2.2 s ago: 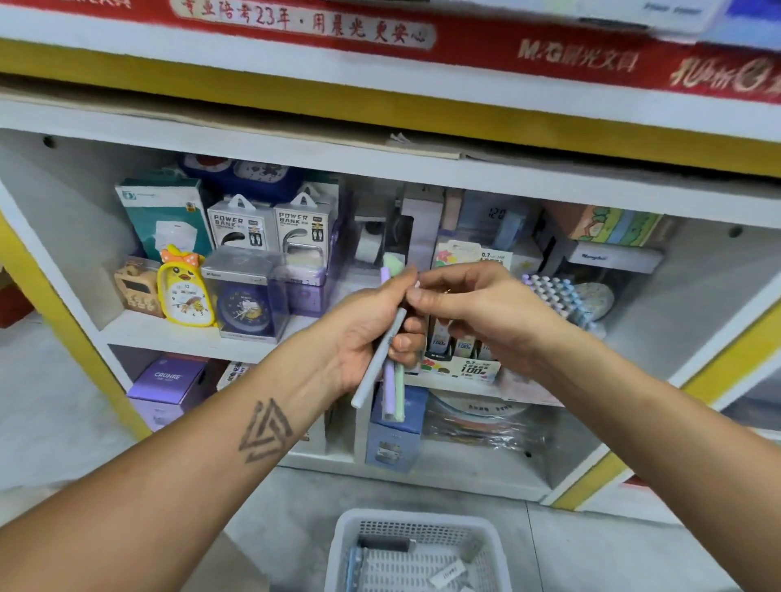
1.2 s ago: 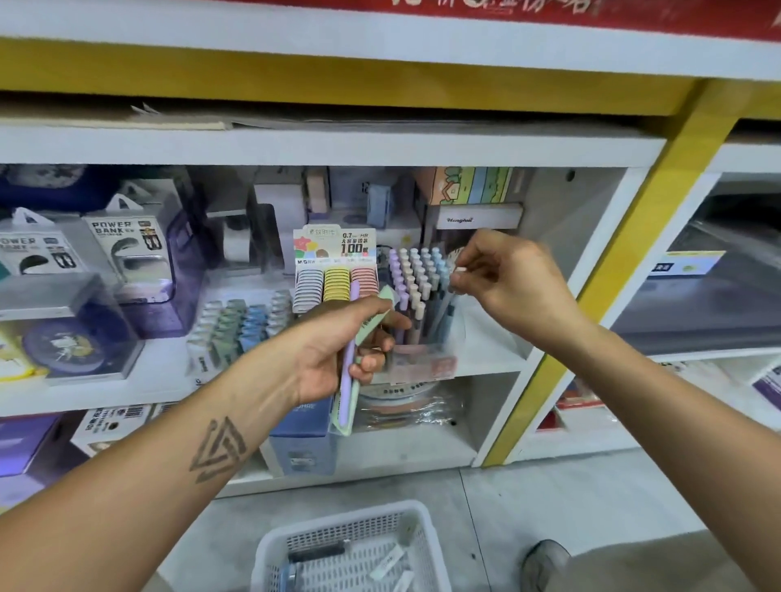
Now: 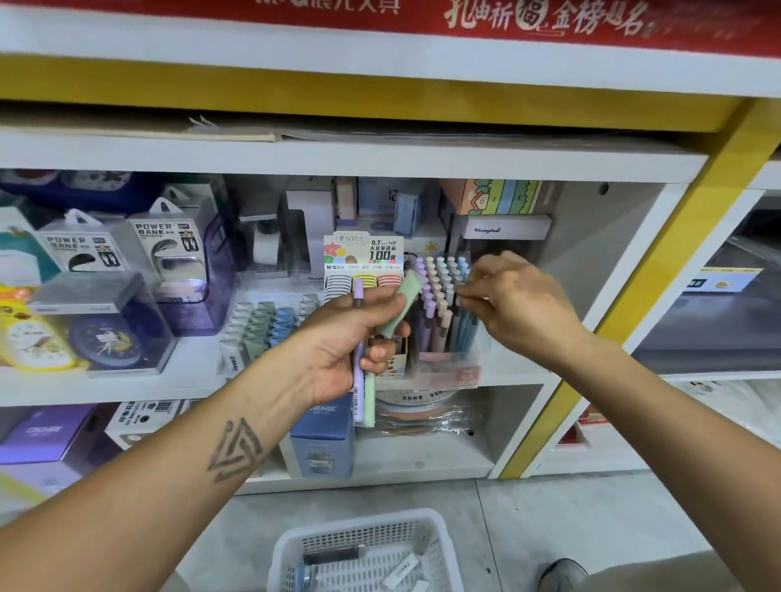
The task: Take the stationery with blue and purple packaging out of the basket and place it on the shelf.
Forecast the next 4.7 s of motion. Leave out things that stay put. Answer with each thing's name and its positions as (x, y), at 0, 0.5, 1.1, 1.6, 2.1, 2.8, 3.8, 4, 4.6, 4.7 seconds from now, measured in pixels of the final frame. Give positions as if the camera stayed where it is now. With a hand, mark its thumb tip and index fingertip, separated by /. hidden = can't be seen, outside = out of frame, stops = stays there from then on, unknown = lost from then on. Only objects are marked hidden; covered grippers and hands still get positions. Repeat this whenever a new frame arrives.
purple pen: (359, 350) (308, 355) (201, 345) (141, 349) (139, 349) (123, 328) (156, 354) (157, 350) (200, 335) (216, 346)
green eraser: (400, 303) (365, 298) (268, 298) (274, 279) (263, 303) hidden hidden hidden hidden hidden
green eraser: (369, 399) (312, 401) (217, 390) (176, 379) (189, 355) (170, 314) (269, 298) (266, 298) hidden hidden
left hand: (403, 308)/(411, 306) (352, 304)/(366, 314) (249, 302)/(247, 302) (156, 337)/(185, 312) (152, 349)/(178, 306) (140, 321)/(153, 270) (139, 311)/(193, 315) (152, 314)/(190, 308) (208, 312)/(215, 295) (240, 318)/(232, 299)
right hand: (462, 294)/(458, 290) (386, 270)/(383, 267) (288, 305)/(280, 278) (281, 257)/(277, 256) (268, 286)/(260, 287) (195, 316)/(191, 306) (279, 280)/(267, 282) (274, 282)/(266, 284) (214, 261)/(217, 271) (223, 276)/(225, 278)

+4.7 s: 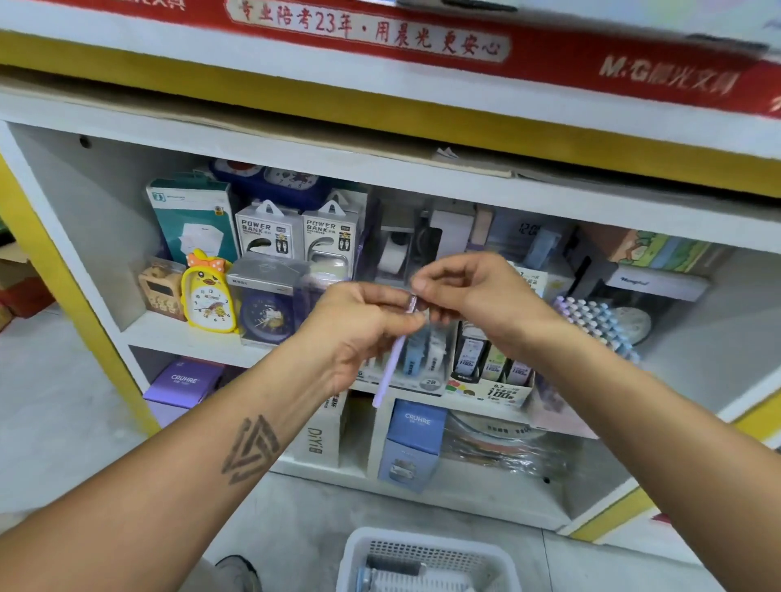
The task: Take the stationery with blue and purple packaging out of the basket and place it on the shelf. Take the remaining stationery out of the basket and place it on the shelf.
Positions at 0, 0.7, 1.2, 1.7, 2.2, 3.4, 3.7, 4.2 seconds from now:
purple pen: (397, 347) (609, 360) (594, 379) hidden hidden hidden hidden hidden
left hand: (423, 326)/(418, 308) (558, 401)/(569, 381) (551, 398)/(560, 395) (508, 436)/(521, 431) outside/(387, 589) outside outside outside
right hand: (416, 286)/(413, 288) (627, 338)/(637, 335) (601, 361)/(602, 364) (564, 401)/(543, 396) outside outside outside outside

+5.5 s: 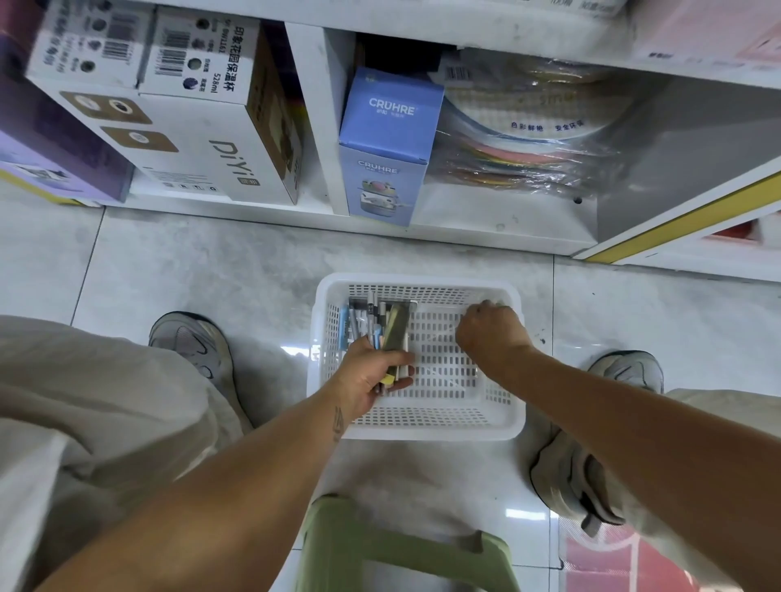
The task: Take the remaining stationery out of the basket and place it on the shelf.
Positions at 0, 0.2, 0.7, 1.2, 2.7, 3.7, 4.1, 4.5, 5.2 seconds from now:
yellow-capped pencil lead case: (393, 342) (396, 342) (450, 274) hidden hidden hidden hidden hidden hidden
bunch of gray pens with a blue eraser: (375, 334) (379, 335) (428, 269) hidden hidden hidden hidden hidden hidden
left hand: (421, 362)/(405, 342) (424, 362)/(415, 344) (479, 307)/(480, 291) outside unknown
right hand: (498, 339)/(480, 324) (481, 346)/(468, 340) (480, 274)/(482, 264) outside unknown

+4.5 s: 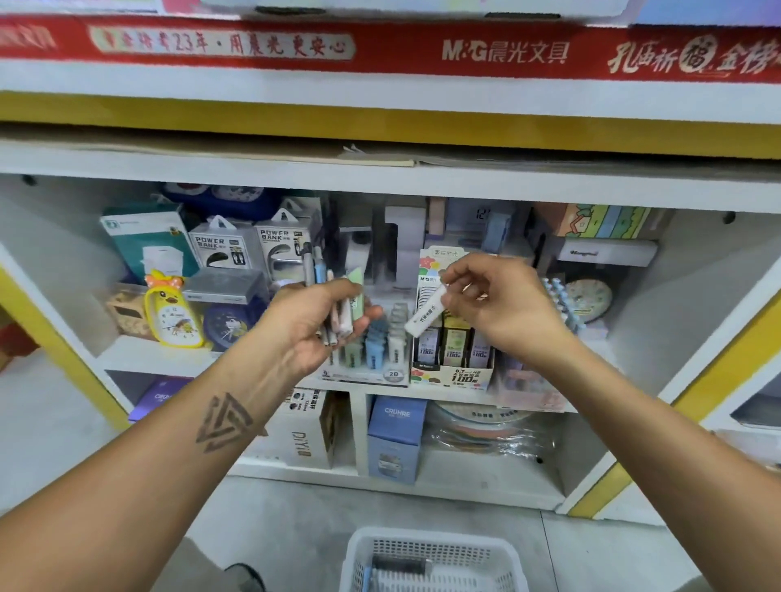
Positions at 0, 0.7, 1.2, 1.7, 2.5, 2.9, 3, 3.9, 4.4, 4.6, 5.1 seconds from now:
white eraser: (427, 311) (393, 353) hidden hidden hidden hidden hidden hidden hidden hidden hidden
green eraser: (355, 294) (343, 312) (403, 338) (414, 329) (376, 289) (365, 285) (362, 293) hidden hidden hidden hidden
white eraser: (345, 311) (331, 331) (378, 348) (349, 326) (288, 319) (290, 315) (289, 315) (397, 334) (502, 339) (491, 327) (489, 317)
pink eraser: (334, 317) (351, 336) (364, 351) (337, 331) (276, 326) (280, 320) (279, 320) (372, 337) (451, 341) (443, 330) (414, 317)
bunch of gray pens with a blue eraser: (317, 290) (306, 301) (365, 308) (326, 300) (261, 301) (258, 300) (260, 300) (353, 306) (436, 313) (426, 301) (389, 304)
left hand: (363, 296)/(359, 298) (350, 316)/(348, 317) (405, 336)/(397, 325) (366, 309)/(370, 312) (304, 299)/(299, 298) (304, 294)/(297, 297) (304, 294)/(297, 297) (392, 321)/(392, 316) (486, 321)/(469, 314) (473, 324)/(458, 306) (420, 302)/(419, 302)
right hand: (447, 298)/(443, 287) (401, 346)/(390, 348) (411, 309)/(410, 308) (426, 310)/(433, 307) (396, 280)/(384, 268) (376, 272)/(370, 268) (373, 281)/(365, 277) (408, 310)/(403, 310) (485, 327)/(492, 324) (500, 323)/(498, 312) (518, 307)/(511, 293)

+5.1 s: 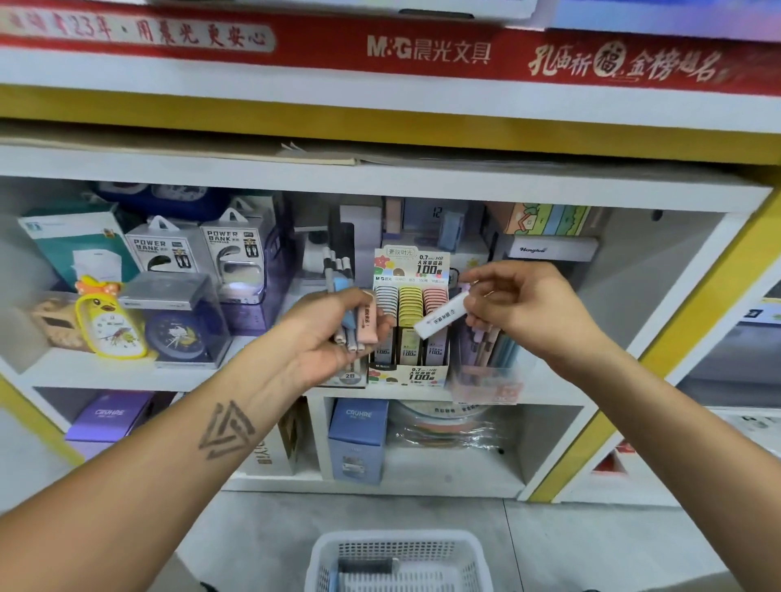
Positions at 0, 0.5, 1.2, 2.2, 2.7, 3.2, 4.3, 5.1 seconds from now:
white eraser: (442, 315) (400, 328) (352, 280) (351, 299) (351, 299) (351, 305) hidden hidden
pink eraser: (367, 317) (317, 299) (277, 313) (246, 296) (249, 299) (247, 302) (277, 294) (223, 293)
gray pen: hidden hidden hidden hidden hidden hidden (228, 310) (174, 310)
bunch of gray pens with a blue eraser: (342, 305) (283, 286) (243, 306) (207, 292) (208, 293) (205, 295) (206, 304) (155, 302)
left hand: (373, 302)/(373, 302) (317, 290)/(325, 288) (273, 303)/(283, 301) (236, 288)/(251, 284) (239, 292)/(254, 290) (235, 297)/(251, 294) (248, 316)/(254, 310) (194, 312)/(192, 294)
right hand: (469, 304)/(462, 291) (417, 306)/(415, 300) (364, 264)/(359, 258) (358, 285)/(344, 288) (362, 282)/(346, 287) (363, 286)/(350, 292) (287, 280)/(288, 272) (271, 360)/(279, 333)

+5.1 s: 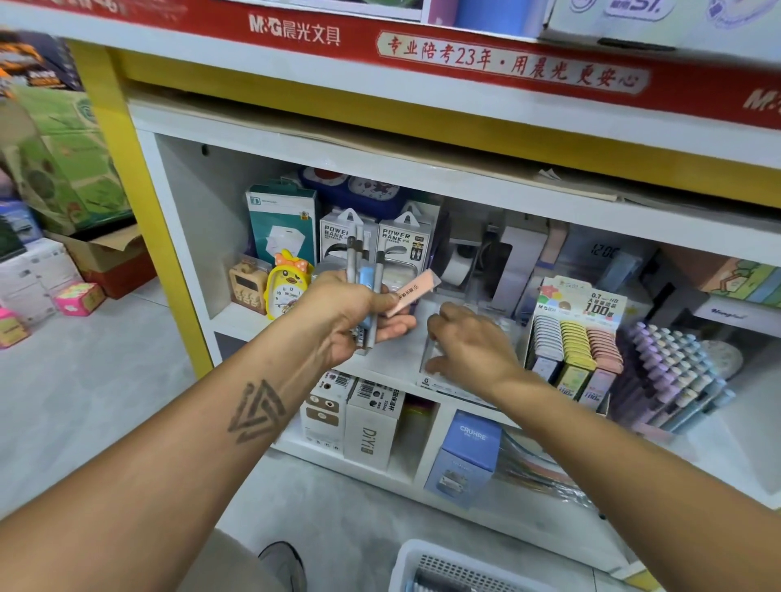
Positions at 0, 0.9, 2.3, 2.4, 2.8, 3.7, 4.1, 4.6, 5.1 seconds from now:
pink eraser: (411, 293) (416, 295) (437, 358) stops
gray pen: (375, 300) (380, 301) (396, 313) (405, 313) (524, 348) (724, 411) (705, 416) hidden hidden
gray pen: hidden hidden hidden (394, 311) (516, 340) (653, 387) (672, 392) (755, 394) (702, 414)
bunch of gray pens with a blue eraser: (361, 289) (364, 291) (380, 302) (384, 301) (501, 317) (638, 375) (648, 379) (637, 368) (635, 378)
left hand: (396, 307)/(387, 288) (400, 309)/(388, 295) (412, 309)/(414, 304) (419, 308)/(428, 308) (543, 357)/(551, 348) (681, 386)/(675, 384) (688, 393)/(689, 398) (685, 384)/(671, 378) (673, 388)/(660, 381)
right hand: (426, 363)/(437, 339) (449, 307)/(447, 300) (441, 355)/(439, 363) (441, 346)/(434, 352) (555, 292)/(546, 292) (749, 389)/(735, 374) (727, 388)/(720, 393) outside (708, 395)/(726, 402)

